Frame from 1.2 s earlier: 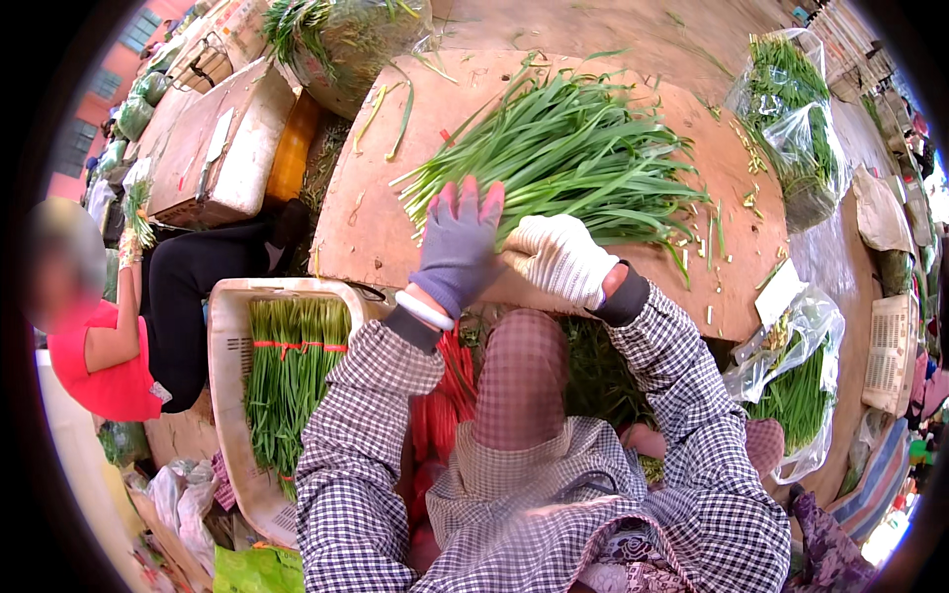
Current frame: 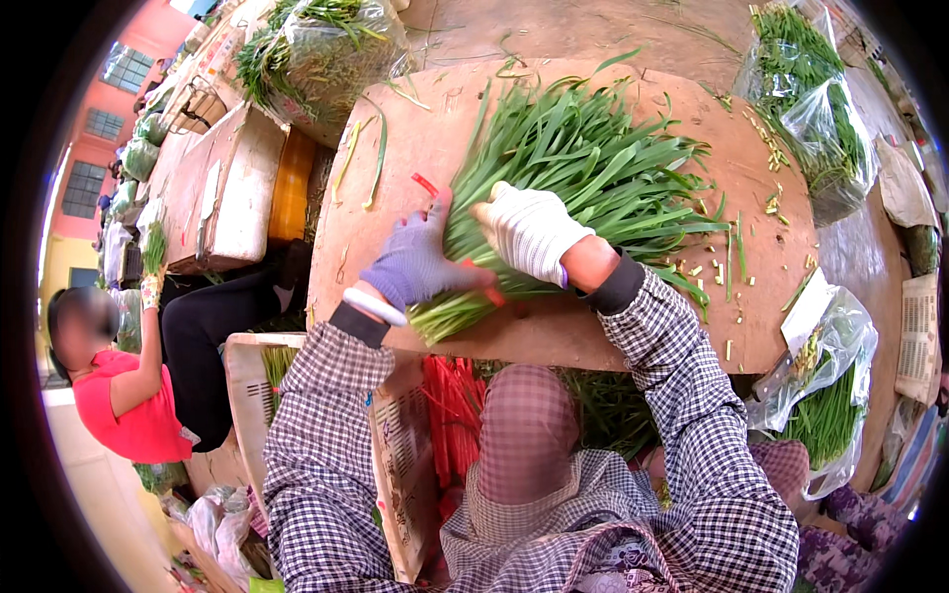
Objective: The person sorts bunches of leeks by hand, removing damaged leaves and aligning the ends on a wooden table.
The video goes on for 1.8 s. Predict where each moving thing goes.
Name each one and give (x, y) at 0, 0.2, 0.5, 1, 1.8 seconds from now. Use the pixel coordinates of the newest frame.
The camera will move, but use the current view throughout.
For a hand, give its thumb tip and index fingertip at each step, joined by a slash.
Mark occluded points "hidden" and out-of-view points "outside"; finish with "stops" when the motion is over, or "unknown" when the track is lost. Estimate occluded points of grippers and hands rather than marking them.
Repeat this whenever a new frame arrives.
large bunch of green leeks: (556, 193) (575, 218) (577, 265) (587, 273) (611, 254)
left hand: (486, 285)/(436, 192) (507, 325)/(459, 221) (524, 352)/(477, 246) (528, 359)/(494, 249) (518, 353)/(486, 246)
right hand: (491, 231)/(490, 223) (511, 263)/(518, 258) (595, 211)/(601, 198) (608, 242)/(602, 225) (893, 224)/(890, 208)

